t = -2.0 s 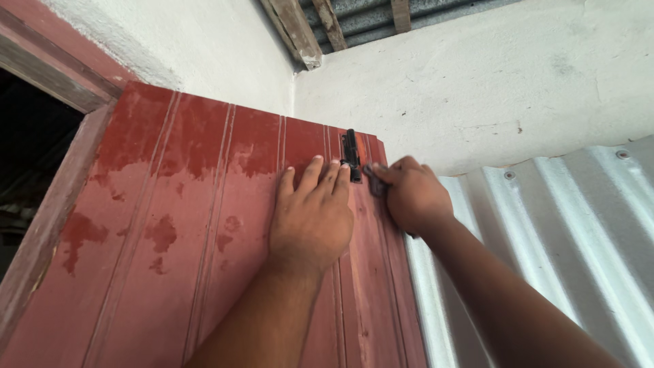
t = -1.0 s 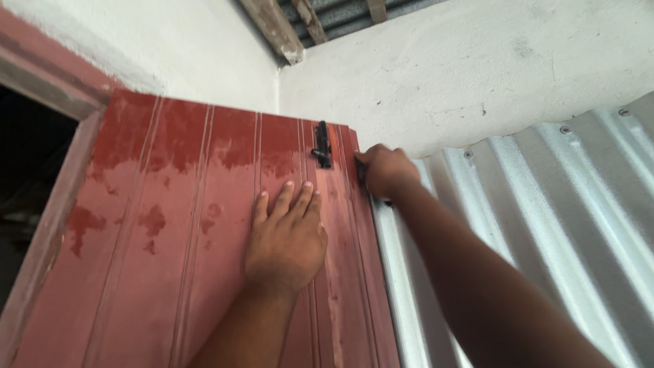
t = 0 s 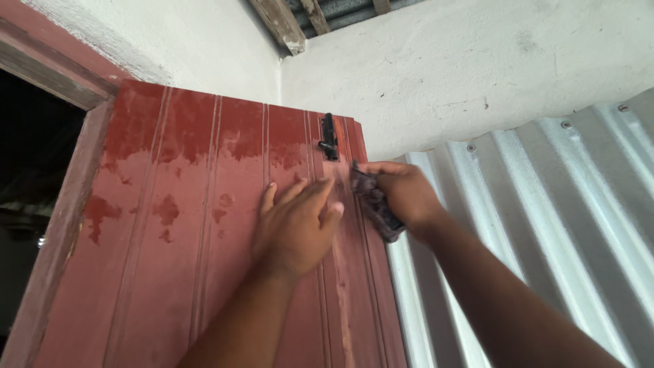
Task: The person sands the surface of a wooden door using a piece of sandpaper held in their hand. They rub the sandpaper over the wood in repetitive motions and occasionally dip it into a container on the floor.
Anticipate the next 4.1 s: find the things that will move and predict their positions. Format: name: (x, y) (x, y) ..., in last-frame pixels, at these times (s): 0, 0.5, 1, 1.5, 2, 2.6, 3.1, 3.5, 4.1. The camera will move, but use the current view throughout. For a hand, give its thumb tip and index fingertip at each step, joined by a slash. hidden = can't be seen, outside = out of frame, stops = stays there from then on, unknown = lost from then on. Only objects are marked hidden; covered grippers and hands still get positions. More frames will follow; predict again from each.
crumpled purple-gray sandpaper: (375, 202) (310, 193) (308, 169) (318, 146) (316, 154) (322, 131) (337, 175) (353, 177) (362, 180)
left hand: (336, 205)/(328, 175) (305, 191)/(300, 182) (291, 175)/(297, 159) (305, 145)/(301, 144) (324, 146)/(318, 148) (308, 134)/(305, 134) (328, 170)/(326, 172) (341, 173)/(336, 175) (358, 189)/(341, 184)
right hand: (377, 178)/(358, 176) (328, 183)/(314, 184) (348, 186)/(355, 157) (348, 188)/(352, 168) (346, 192)/(349, 175) (351, 194)/(350, 182) (358, 195)/(352, 185) (366, 191)/(363, 180) (371, 191)/(378, 182)

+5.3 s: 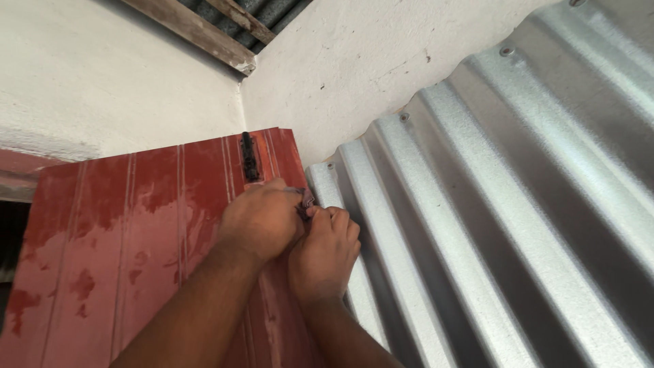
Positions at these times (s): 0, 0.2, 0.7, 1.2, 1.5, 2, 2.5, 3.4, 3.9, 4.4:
crumpled purple-gray sandpaper: (305, 203) (302, 203) (310, 189) (310, 205) (305, 188) (288, 199) (277, 216) (254, 240) (254, 202) (252, 202)
left hand: (290, 215)/(297, 203) (298, 198)/(305, 188) (286, 229)/(273, 199) (285, 249)/(274, 212) (284, 250)/(273, 211) (281, 255)/(271, 216) (247, 248)/(255, 216) (193, 265)/(191, 224) stops
right hand: (311, 229)/(311, 210) (296, 222)/(306, 202) (308, 205)/(317, 182) (326, 219)/(305, 205) (315, 196)/(296, 181) (305, 209)/(284, 185) (296, 223)/(280, 209) (267, 242)/(254, 229) (267, 201)/(253, 195) (262, 202)/(248, 190)

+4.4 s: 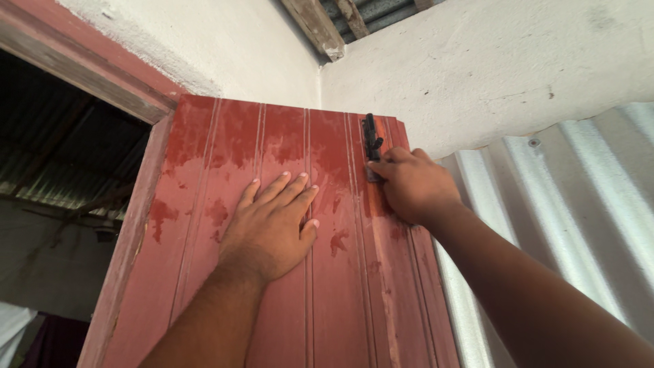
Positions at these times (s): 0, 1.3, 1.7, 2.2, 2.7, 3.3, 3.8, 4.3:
crumpled purple-gray sandpaper: (374, 174) (353, 207) (344, 189) (338, 194) (325, 176) (314, 180) (319, 162) (317, 158)
left hand: (313, 222)/(311, 183) (310, 223)/(309, 183) (311, 225)/(310, 184) (304, 215)/(294, 173) (275, 217)/(280, 184) (271, 218)/(272, 181) stops
right hand: (390, 176)/(370, 162) (371, 214)/(352, 202) (358, 194)/(341, 178) (350, 195)/(336, 180) (320, 177)/(325, 162) (313, 176)/(316, 169) (325, 160)/(321, 161) (321, 157)/(319, 158)

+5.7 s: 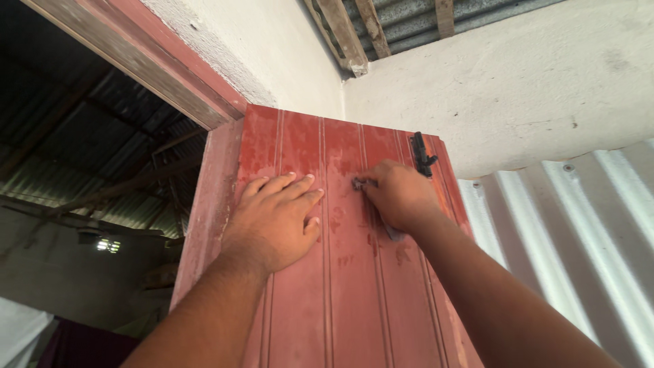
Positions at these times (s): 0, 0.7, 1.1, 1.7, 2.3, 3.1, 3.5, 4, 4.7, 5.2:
crumpled purple-gray sandpaper: (363, 187) (357, 199) (345, 168) (344, 175) (333, 177) (327, 183) (314, 205) (301, 201) (293, 192) (287, 217)
left hand: (313, 221)/(318, 186) (306, 212)/(303, 176) (306, 213)/(302, 179) (310, 216)/(306, 183) (307, 208)/(302, 181) (295, 224)/(297, 190) (288, 221)/(281, 186) (277, 211)/(268, 177) (267, 213)/(238, 177) (263, 215)/(238, 179)
right hand: (367, 186)/(361, 182) (366, 200)/(356, 199) (352, 173)/(343, 165) (356, 180)/(343, 174) (349, 188)/(331, 175) (340, 188)/(322, 179) (328, 216)/(311, 202) (319, 216)/(301, 199) (311, 199)/(287, 184) (300, 224)/(287, 218)

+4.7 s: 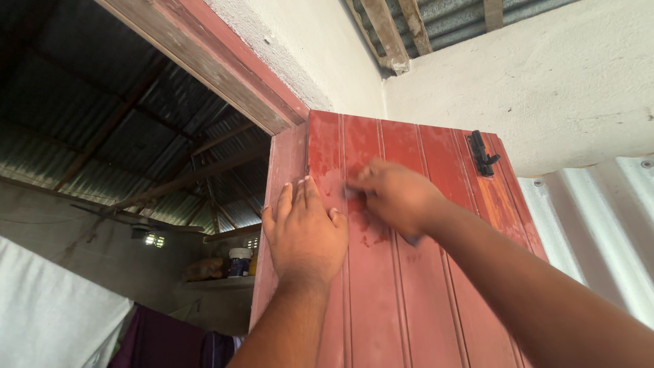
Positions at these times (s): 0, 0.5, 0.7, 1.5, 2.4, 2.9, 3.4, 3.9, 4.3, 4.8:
crumpled purple-gray sandpaper: (355, 192) (351, 216) (344, 182) (339, 204) (316, 188) (331, 194) (338, 204) (359, 241) (375, 245) (371, 197)
left hand: (332, 212)/(304, 178) (329, 214)/(305, 179) (327, 213)/(304, 181) (327, 219)/(308, 185) (332, 226)/(291, 179) (332, 237)/(303, 174) (325, 252)/(319, 188) (368, 219)/(315, 181) (361, 218)/(359, 175) (361, 176)/(361, 171)
right hand: (373, 199)/(349, 184) (364, 223)/(349, 217) (360, 196)/(340, 180) (362, 210)/(343, 208) (327, 192)/(319, 186) (346, 204)/(329, 189) (358, 218)/(337, 199) (361, 207)/(348, 177) (403, 195)/(392, 170) (419, 246)/(426, 222)

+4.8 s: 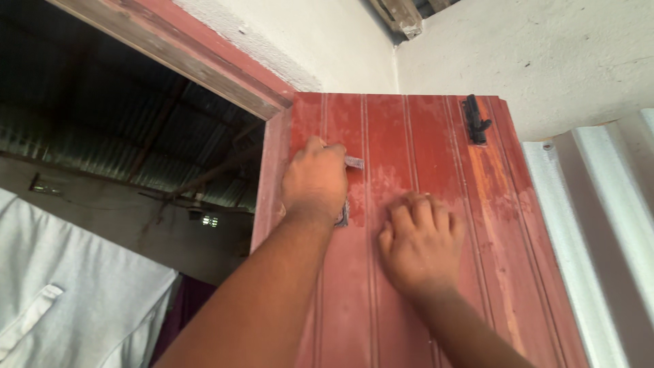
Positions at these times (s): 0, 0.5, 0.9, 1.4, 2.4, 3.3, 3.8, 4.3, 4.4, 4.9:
crumpled purple-gray sandpaper: (347, 181) (358, 212) (360, 196) (364, 175) (371, 186) (385, 166) (381, 164) (397, 161) (395, 168) (397, 182)
left hand: (335, 162)/(338, 158) (350, 210)/(359, 205) (354, 194)/(353, 179) (348, 169)/(350, 166) (355, 187)/(356, 185) (366, 162)/(370, 160) (365, 154)/(368, 154) (379, 154)/(382, 153) (377, 163)/(378, 162) (377, 179)/(380, 176)
right hand: (388, 225)/(395, 203) (386, 238)/(394, 207) (384, 233)/(392, 205) (385, 234)/(387, 208) (386, 237)/(385, 214) (388, 240)/(389, 219) (392, 245)/(398, 228) (398, 241)/(408, 226) (398, 242)/(408, 225) (414, 236)/(416, 221)

